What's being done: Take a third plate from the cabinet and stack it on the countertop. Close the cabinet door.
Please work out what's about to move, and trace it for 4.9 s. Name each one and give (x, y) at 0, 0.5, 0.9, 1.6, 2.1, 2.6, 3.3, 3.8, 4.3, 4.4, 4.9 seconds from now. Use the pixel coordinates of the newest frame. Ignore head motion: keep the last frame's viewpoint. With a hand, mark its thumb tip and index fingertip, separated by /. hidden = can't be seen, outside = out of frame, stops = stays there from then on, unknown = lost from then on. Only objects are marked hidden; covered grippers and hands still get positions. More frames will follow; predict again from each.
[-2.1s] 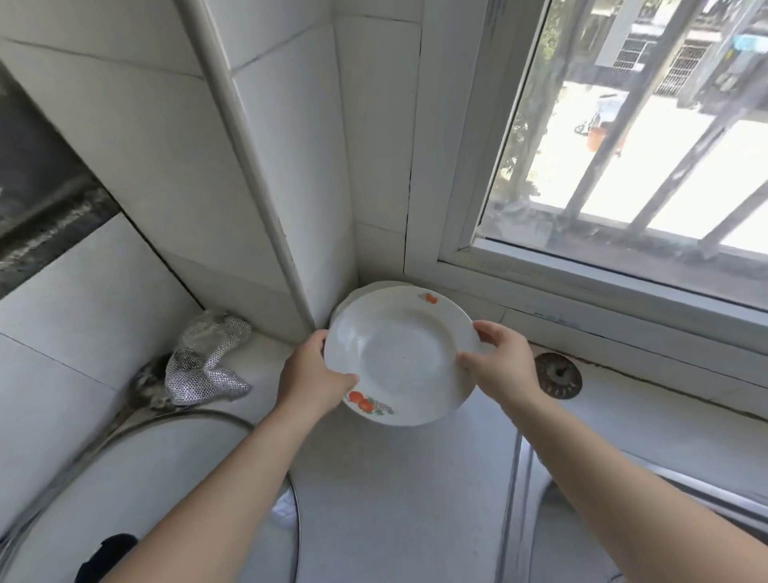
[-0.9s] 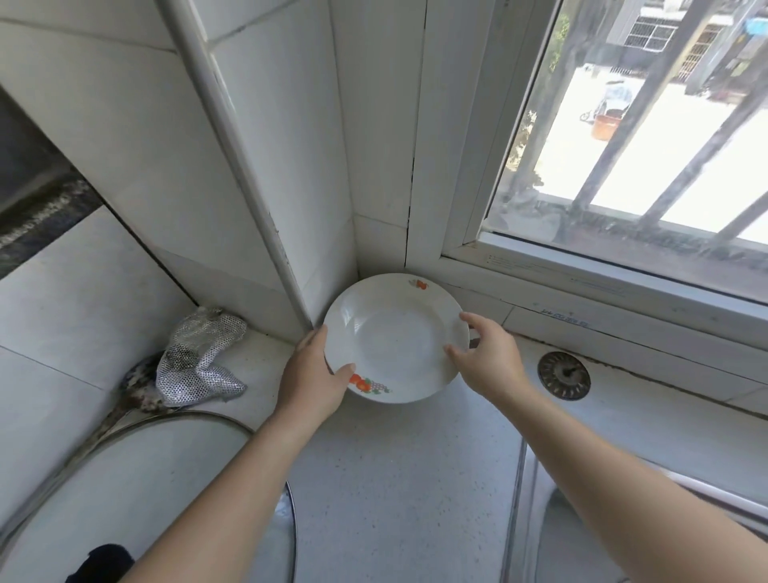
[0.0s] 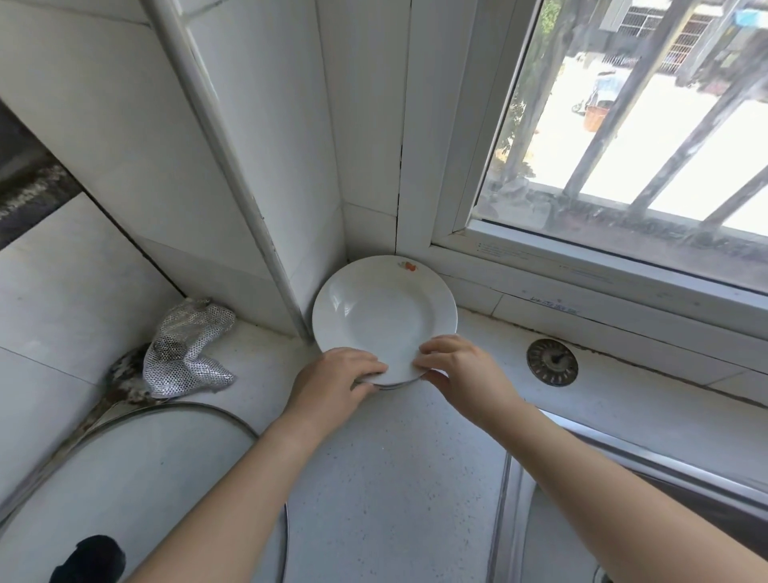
left hand: (374, 378)/(387, 359) (382, 380)/(390, 361) (446, 428)/(445, 393) outside unknown
right hand: (421, 376)/(417, 372) (423, 378)/(417, 359) (479, 475)/(478, 410) outside unknown

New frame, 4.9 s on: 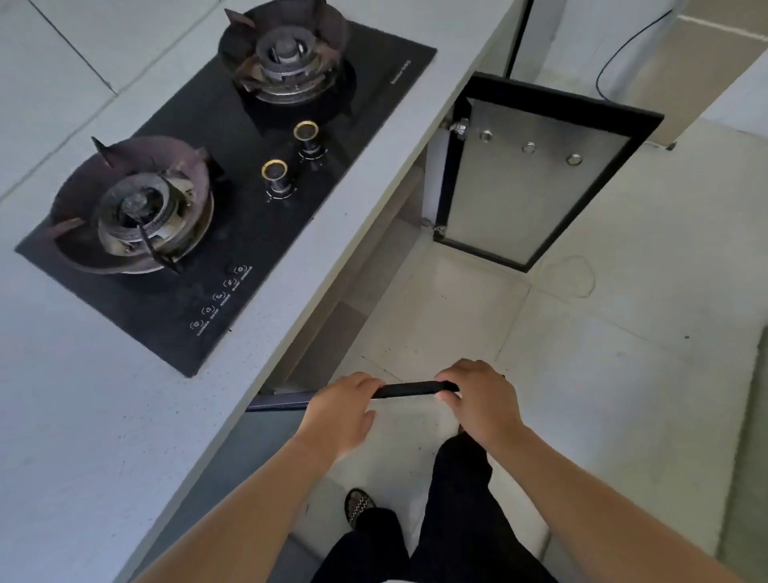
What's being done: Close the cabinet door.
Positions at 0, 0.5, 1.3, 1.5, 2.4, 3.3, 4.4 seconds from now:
gray cabinet door with black trim: (374, 394) (364, 340) (346, 322) (348, 312) (352, 323) stops
gray cabinet door with black trim: (528, 174) (528, 174) (528, 174) (528, 174) (528, 174) (514, 187) (448, 198)
left hand: (375, 403)/(386, 375) (364, 351)/(354, 306) (355, 335)/(355, 284) (356, 330)/(356, 276) (532, 174)/(514, 150) (575, 138)/(558, 123) (474, 206)/(446, 193)
right hand: (438, 385)/(434, 376) (412, 299)/(402, 289) (390, 288)/(376, 246) (390, 279)/(378, 234) (631, 122)/(624, 110) (633, 135)/(630, 137) (485, 167)/(456, 155)

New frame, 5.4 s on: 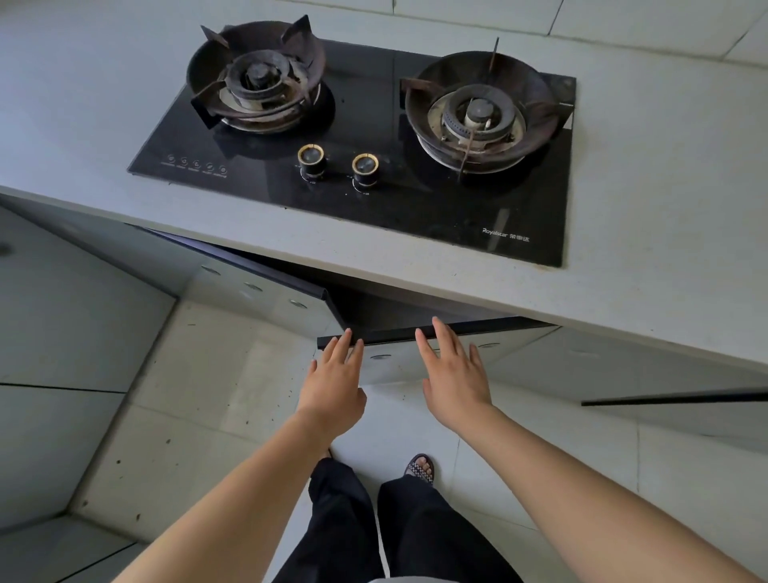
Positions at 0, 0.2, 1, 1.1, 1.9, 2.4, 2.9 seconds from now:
gray cabinet door with black trim: (252, 292) (252, 292) (252, 292) (252, 292) (247, 287) (245, 282) (243, 279)
gray cabinet door with black trim: (432, 351) (432, 347) (428, 337) (431, 337) (436, 334) (434, 334) (432, 329)
left hand: (359, 381)/(359, 330) (361, 376)/(360, 324) (355, 344)/(357, 296) (353, 342)/(355, 296) (273, 326)/(289, 281) (262, 318)/(291, 279) (274, 314)/(292, 271)
right hand: (430, 375)/(422, 323) (431, 374)/(422, 318) (416, 352)/(414, 301) (414, 354)/(416, 302) (330, 359)/(346, 315) (333, 359)/(352, 302) (334, 331)/(355, 283)

